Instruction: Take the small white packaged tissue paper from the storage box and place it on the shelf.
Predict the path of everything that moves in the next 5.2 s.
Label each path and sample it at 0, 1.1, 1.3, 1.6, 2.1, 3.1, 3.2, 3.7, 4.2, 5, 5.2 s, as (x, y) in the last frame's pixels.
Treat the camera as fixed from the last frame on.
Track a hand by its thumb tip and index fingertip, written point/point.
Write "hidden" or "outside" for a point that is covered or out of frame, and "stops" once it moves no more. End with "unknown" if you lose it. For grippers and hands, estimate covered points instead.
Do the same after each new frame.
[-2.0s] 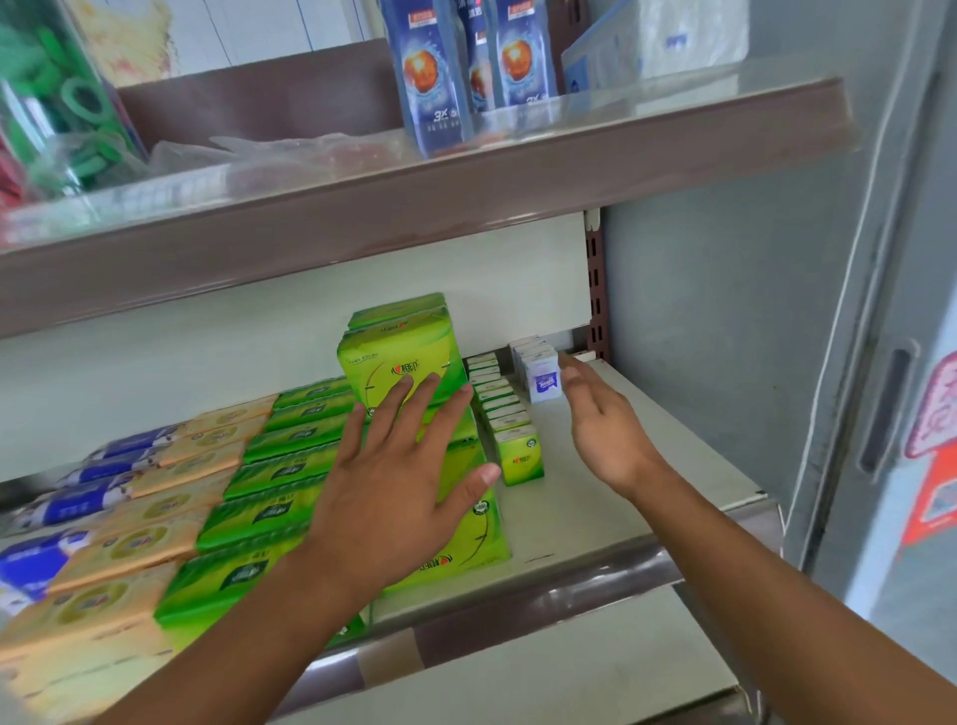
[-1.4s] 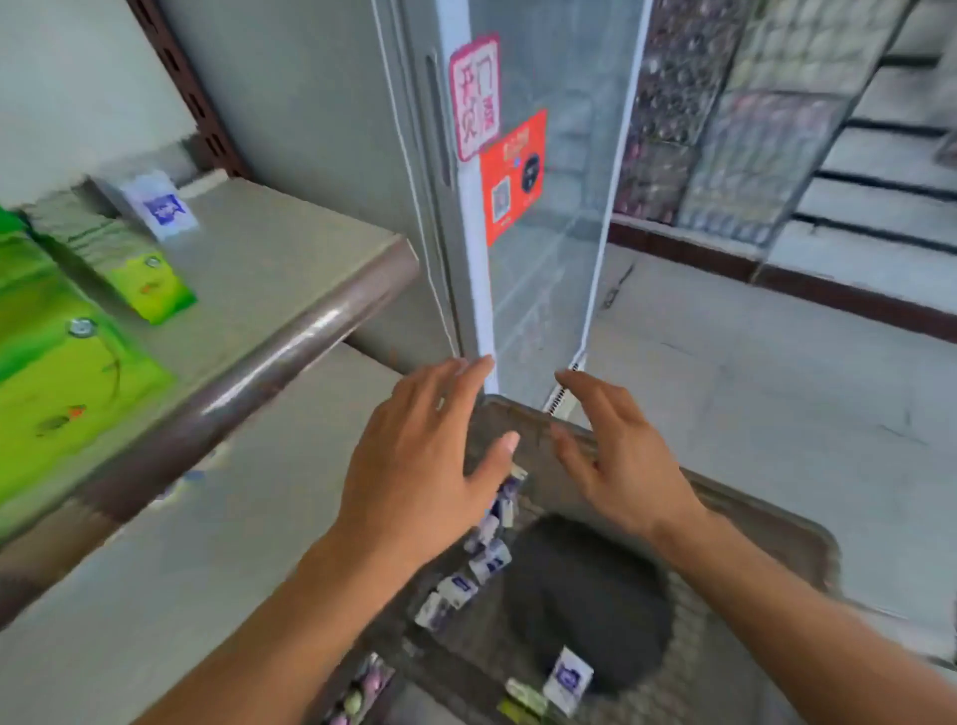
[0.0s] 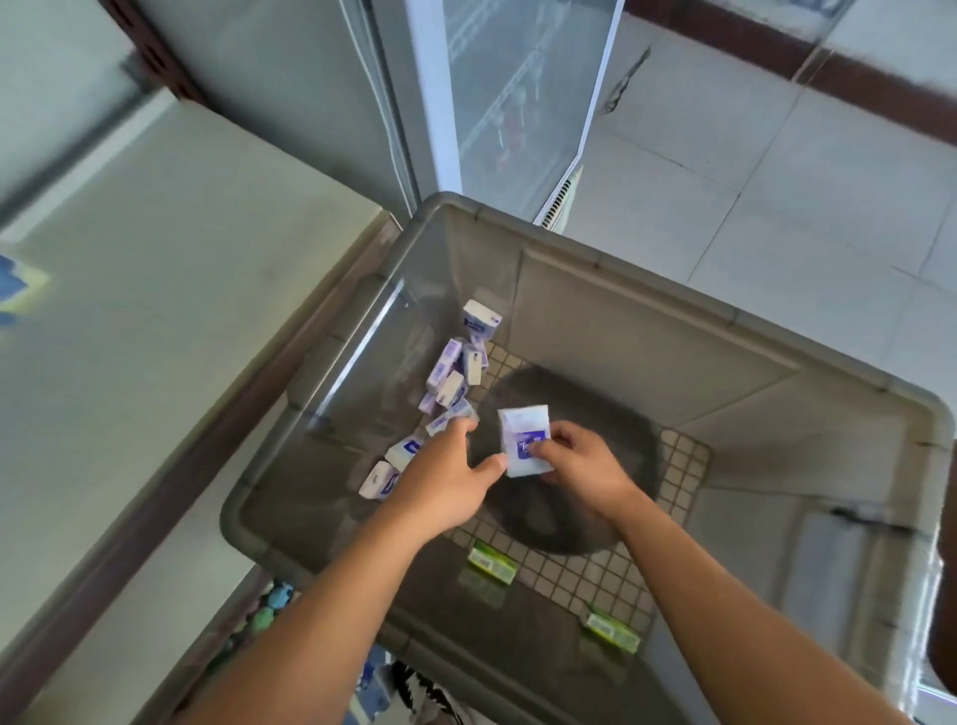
stack of small white tissue packs: (525, 441) (448, 421) (471, 377) (466, 389) (443, 388) (445, 368) (436, 379) (279, 509) hidden hidden outside
left hand: (505, 453)/(484, 420) (448, 409)/(432, 409) (459, 390)/(446, 387) (468, 377)/(460, 385) (449, 390)/(448, 380) (444, 378)/(450, 365) (435, 362)/(456, 354) (347, 429)/(412, 397) unknown
right hand: (528, 448)/(526, 442) (519, 367)/(520, 362) (518, 375)/(520, 372) (489, 409)/(493, 408) (478, 333)/(489, 307) (491, 361)/(499, 370) (479, 374)/(497, 392) (385, 478)/(343, 384) unknown

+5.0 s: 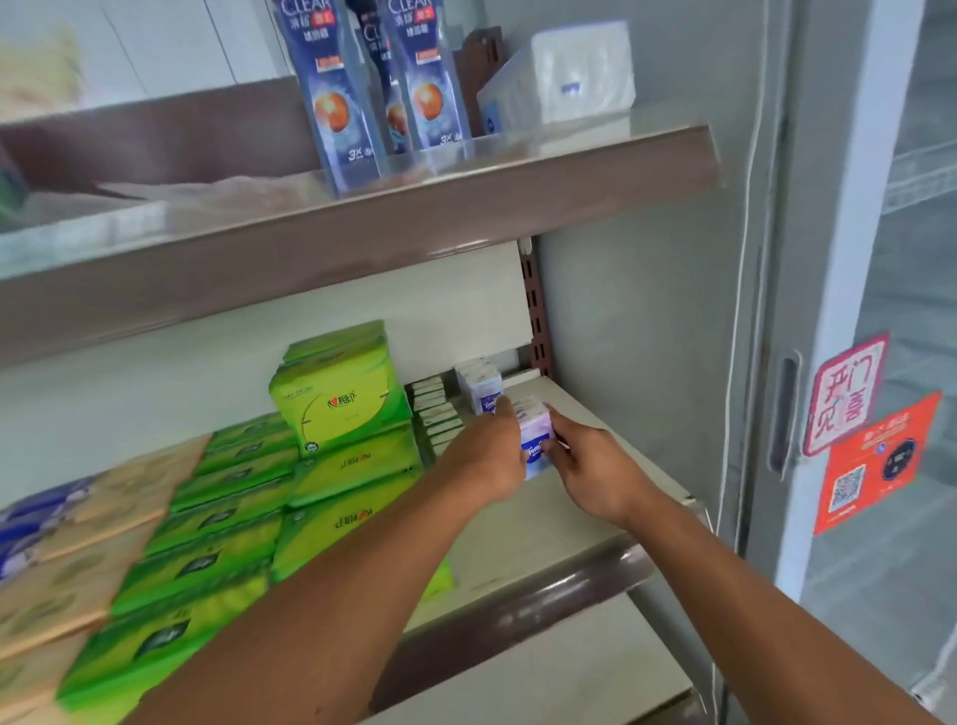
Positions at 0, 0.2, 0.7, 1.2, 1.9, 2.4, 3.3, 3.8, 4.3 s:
stack of small white tissue packs: (531, 437) (534, 443) (539, 448) (533, 437) (516, 420) (514, 413) (500, 417) stops
left hand: (523, 449)/(505, 396) (517, 460)/(506, 410) (538, 444)/(529, 388) (522, 438)/(518, 384) (509, 428)/(499, 374) (513, 427)/(495, 374) (571, 446)/(575, 408) outside outside
right hand: (548, 441)/(536, 406) (554, 448)/(538, 424) (575, 442)/(560, 389) (574, 463)/(558, 402) (567, 474)/(553, 409) (564, 472)/(553, 413) (613, 495)/(610, 429) outside outside

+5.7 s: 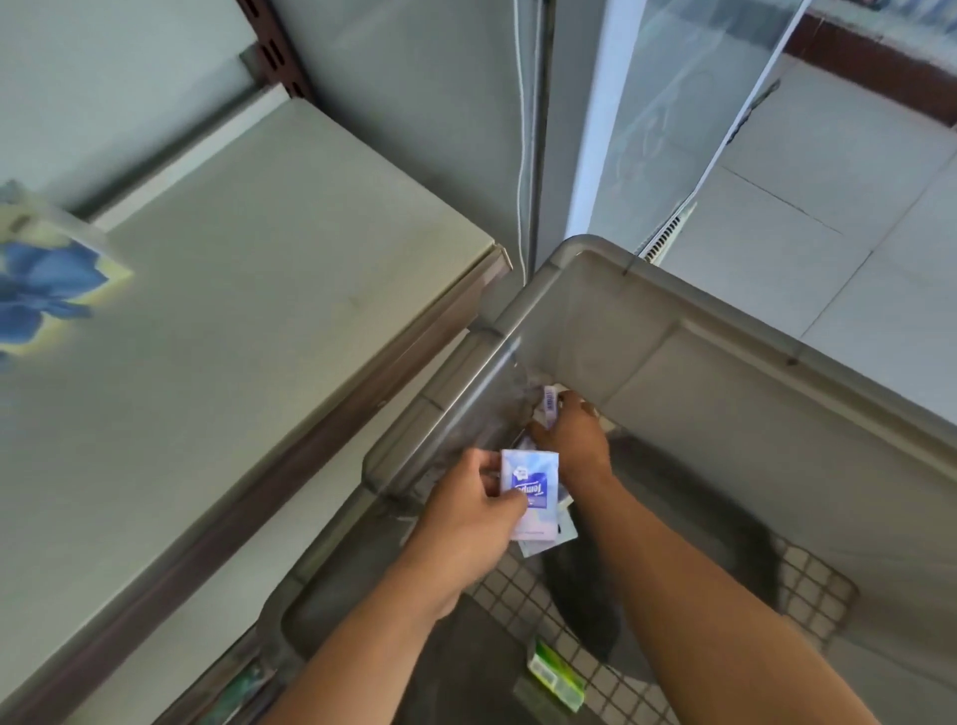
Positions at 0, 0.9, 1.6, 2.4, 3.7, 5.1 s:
stack of small white tissue packs: (529, 493) (558, 465) (644, 494) hidden hidden hidden
left hand: (522, 492)/(519, 466) (553, 447)/(535, 433) (610, 481)/(564, 433) unknown
right hand: (537, 421)/(557, 409) (594, 460)/(588, 467) (702, 496)/(705, 488) unknown

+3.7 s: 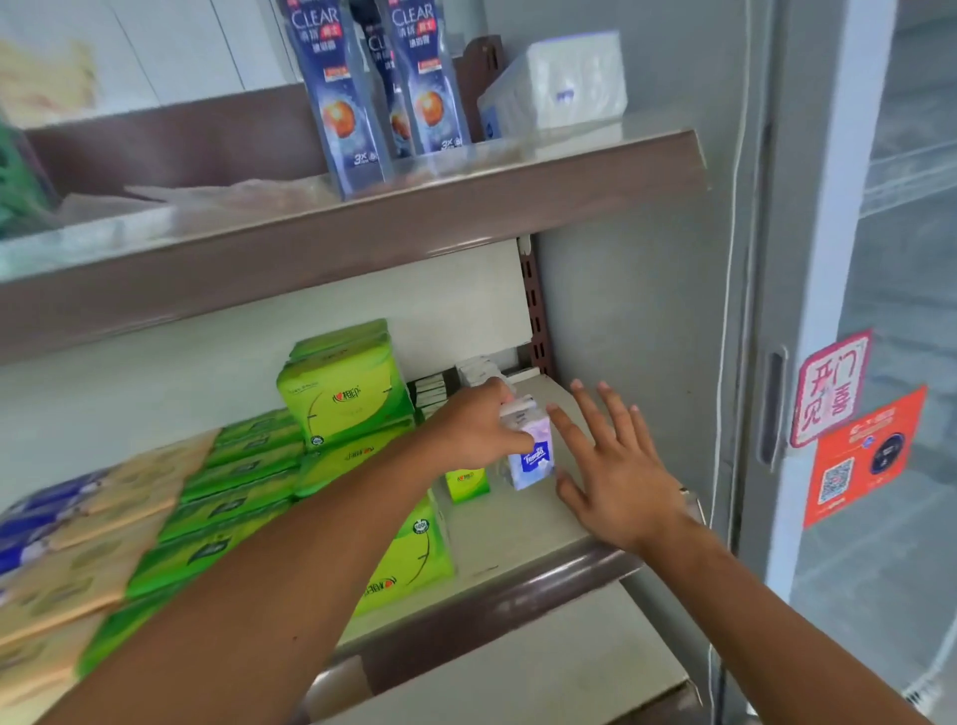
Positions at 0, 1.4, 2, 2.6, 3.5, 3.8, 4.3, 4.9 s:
left hand: (528, 440)/(512, 405) (512, 422)/(505, 406) (536, 422)/(527, 381) (687, 585)/(698, 562) outside outside outside outside
right hand: (564, 468)/(563, 408) (567, 469)/(565, 407) (569, 471)/(565, 412) (751, 613)/(753, 561) outside outside outside outside

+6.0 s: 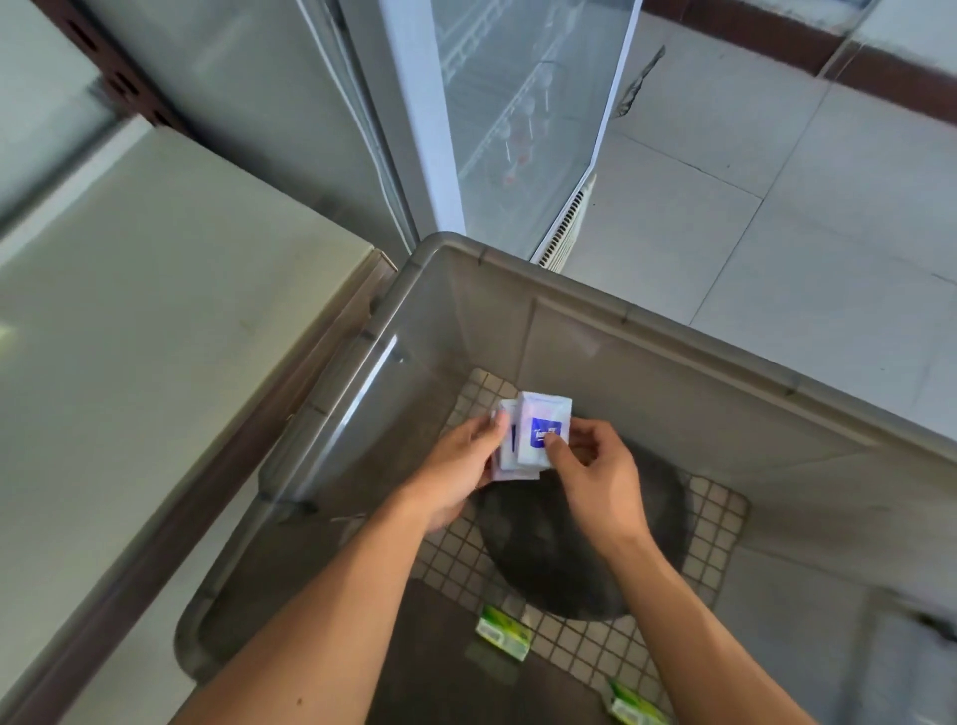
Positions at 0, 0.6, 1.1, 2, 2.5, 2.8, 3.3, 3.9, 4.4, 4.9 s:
stack of small white tissue packs: (532, 435) (478, 409) (488, 407) (574, 484) (547, 501) hidden hidden hidden hidden hidden
left hand: (524, 418)/(525, 422) (477, 403)/(483, 404) (488, 401)/(494, 399) (536, 456)/(564, 439) (564, 385)/(563, 362) (360, 286)/(496, 189) unknown
right hand: (547, 434)/(553, 427) (394, 512)/(397, 541) (418, 524)/(422, 530) (600, 459)/(605, 424) (568, 440)/(480, 395) (455, 223)/(300, 114) unknown

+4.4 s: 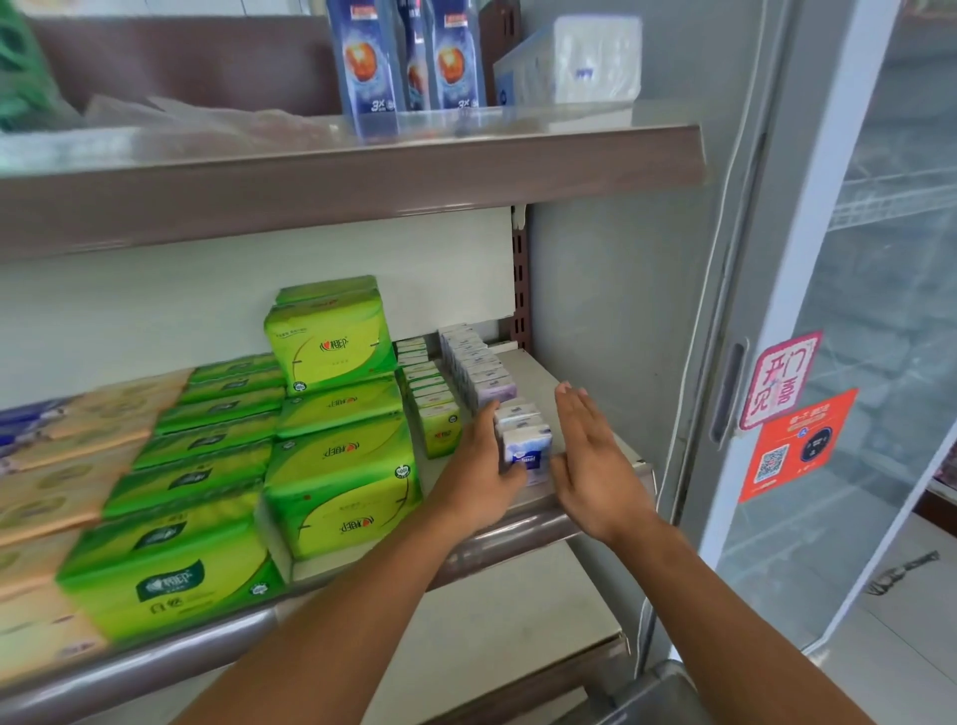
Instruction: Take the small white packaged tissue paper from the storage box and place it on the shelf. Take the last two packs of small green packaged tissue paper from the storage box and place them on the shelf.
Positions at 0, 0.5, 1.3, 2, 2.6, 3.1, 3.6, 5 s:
stack of small white tissue packs: (525, 445) (520, 431) (519, 426) (511, 451) hidden hidden hidden hidden
left hand: (517, 466)/(505, 401) (515, 452)/(491, 389) (527, 457)/(487, 401) (590, 553)/(587, 500) outside outside outside outside
right hand: (560, 448)/(561, 389) (556, 443)/(557, 384) (554, 445)/(552, 384) (646, 569)/(662, 494) outside outside outside outside

